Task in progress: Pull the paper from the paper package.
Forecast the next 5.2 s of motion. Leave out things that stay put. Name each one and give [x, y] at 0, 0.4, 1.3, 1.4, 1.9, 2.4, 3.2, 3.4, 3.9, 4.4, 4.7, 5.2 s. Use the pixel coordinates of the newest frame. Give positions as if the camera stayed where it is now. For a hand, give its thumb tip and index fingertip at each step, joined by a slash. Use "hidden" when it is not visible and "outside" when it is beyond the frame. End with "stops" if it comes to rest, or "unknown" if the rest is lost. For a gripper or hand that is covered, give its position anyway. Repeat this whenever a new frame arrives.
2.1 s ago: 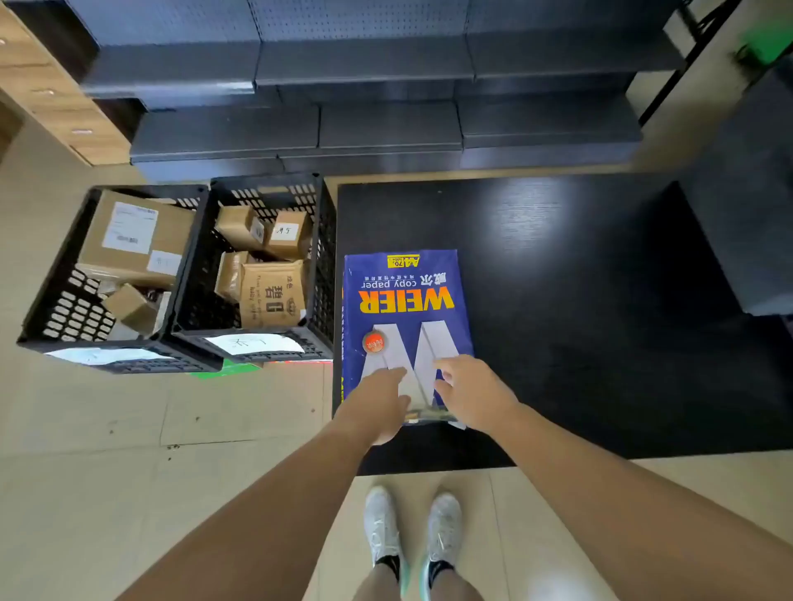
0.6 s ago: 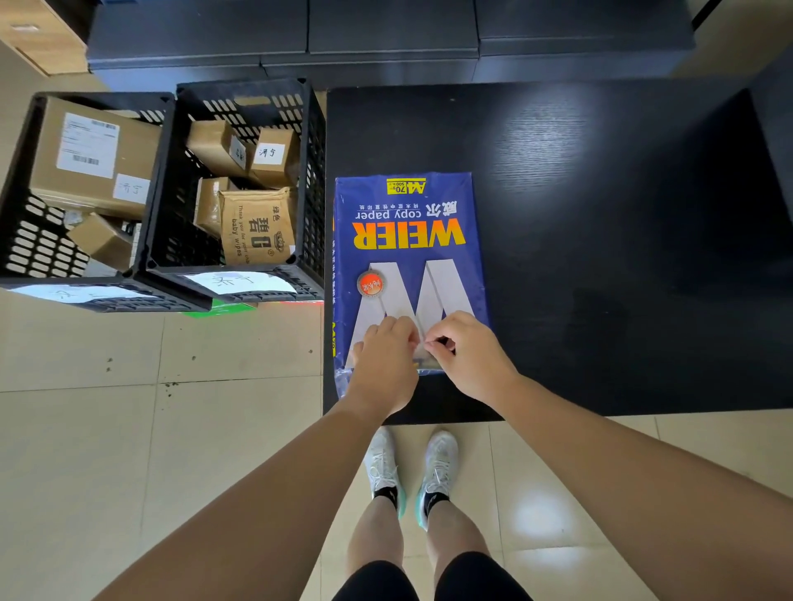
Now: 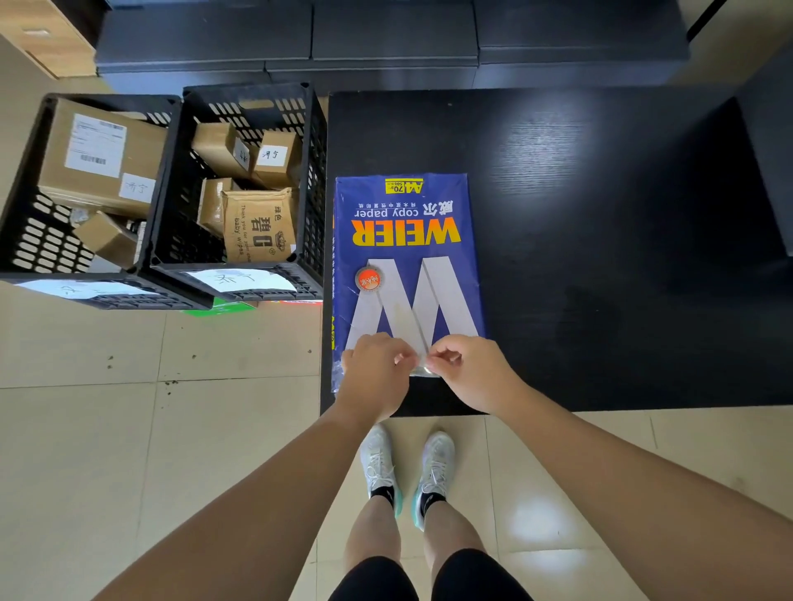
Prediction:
stack of white paper: hidden hidden [445, 365] [445, 365] [443, 357] [440, 358] [437, 356] [439, 356] [432, 373] [436, 403] [418, 406] [420, 428]
left hand: [407, 351]/[416, 361] [403, 389]/[409, 401] [398, 378]/[407, 378] [398, 376]/[405, 372] [395, 369]/[397, 354] [397, 367]/[399, 353] [396, 363]/[400, 351] [394, 363]/[398, 351] [395, 374]/[395, 355] [389, 397]/[384, 376] [355, 406]/[337, 403] [380, 421]/[378, 424]
right hand: [430, 358]/[429, 357] [432, 392]/[432, 390] [457, 382]/[455, 388] [481, 368]/[479, 371] [489, 361]/[486, 351] [486, 355]/[479, 358] [485, 351]/[483, 351] [486, 355]/[479, 361] [483, 362]/[482, 367] [480, 409]/[479, 415] [461, 385]/[466, 396] [464, 411]/[461, 413]

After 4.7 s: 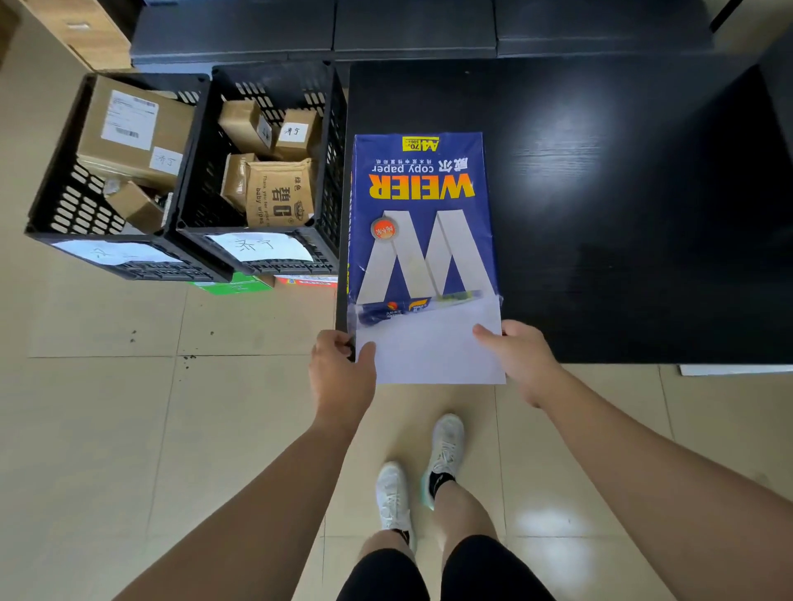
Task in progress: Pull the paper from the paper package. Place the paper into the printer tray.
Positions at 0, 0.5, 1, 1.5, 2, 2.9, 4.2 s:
stack of white paper: [430, 346] [431, 366] [434, 370] [433, 367] [436, 382] [513, 527] hidden
left hand: [368, 345]/[351, 342] [392, 356]/[389, 367] [379, 332]/[386, 352] [380, 369]/[385, 361] [386, 399]/[391, 376] [431, 550]/[453, 535] unknown
right hand: [473, 327]/[477, 342] [475, 353]/[472, 357] [489, 325]/[476, 355] [484, 366]/[472, 352] [487, 393]/[476, 369] [592, 582]/[568, 561] unknown

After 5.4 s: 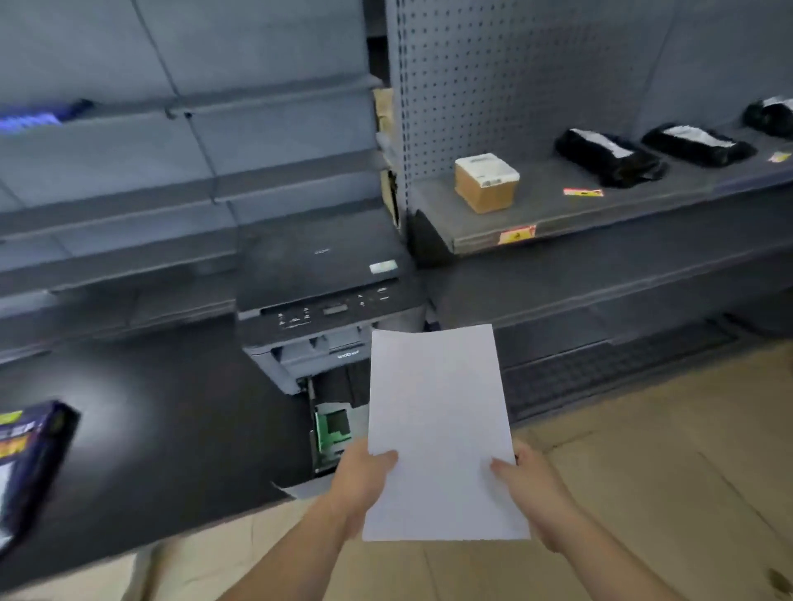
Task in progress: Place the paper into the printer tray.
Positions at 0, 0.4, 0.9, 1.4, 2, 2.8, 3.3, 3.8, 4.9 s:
stack of white paper: [440, 429] [378, 437] [371, 419] [371, 410] [368, 407] stops
left hand: [391, 459]/[405, 444] [328, 464]/[340, 464] [329, 435]/[336, 439] [329, 421]/[338, 418] [325, 413]/[334, 410] [322, 425]/[321, 415] [331, 440]/[328, 414] [329, 430]/[330, 421] [315, 428]/[321, 428]
right hand: [494, 463]/[483, 452] [426, 449]/[413, 442] [411, 422]/[403, 422] [407, 409]/[398, 406] [399, 400]/[392, 398] [409, 411]/[405, 418] [410, 411]/[411, 402] [409, 415]/[417, 393] [415, 404]/[419, 404]

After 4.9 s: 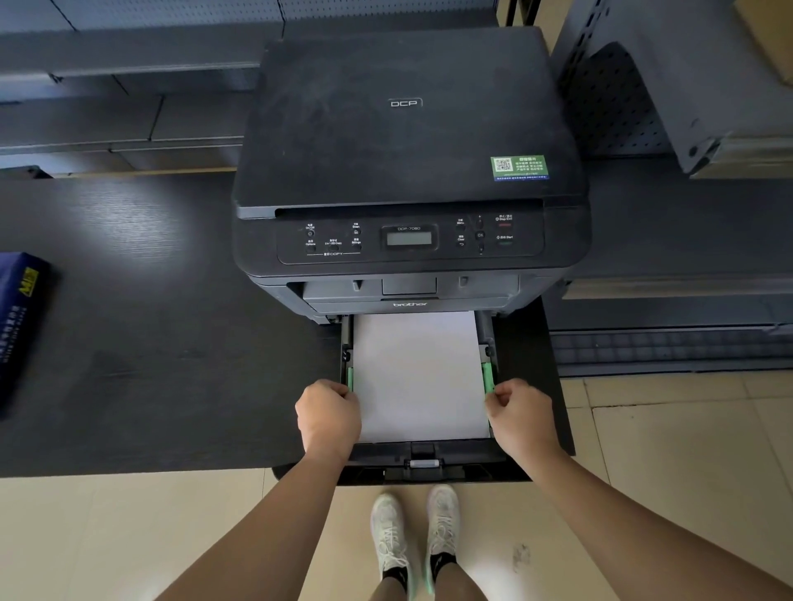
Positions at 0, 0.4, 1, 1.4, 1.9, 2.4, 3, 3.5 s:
black printer paper tray: [420, 400] [420, 400] [420, 400] [420, 400] [420, 400] [420, 400] [420, 384] [412, 325]
left hand: [343, 398]/[351, 395] [345, 397]/[352, 393] [339, 398]/[350, 396] [339, 398]/[347, 393] [339, 397]/[346, 393] [321, 426]/[295, 385] [329, 458]/[285, 417] [336, 328]/[312, 319]
right hand: [491, 394]/[496, 393] [490, 394]/[492, 393] [493, 396]/[495, 394] [491, 396]/[494, 394] [491, 396]/[493, 394] [524, 443]/[541, 395] [509, 462]/[536, 421] [492, 330]/[508, 308]

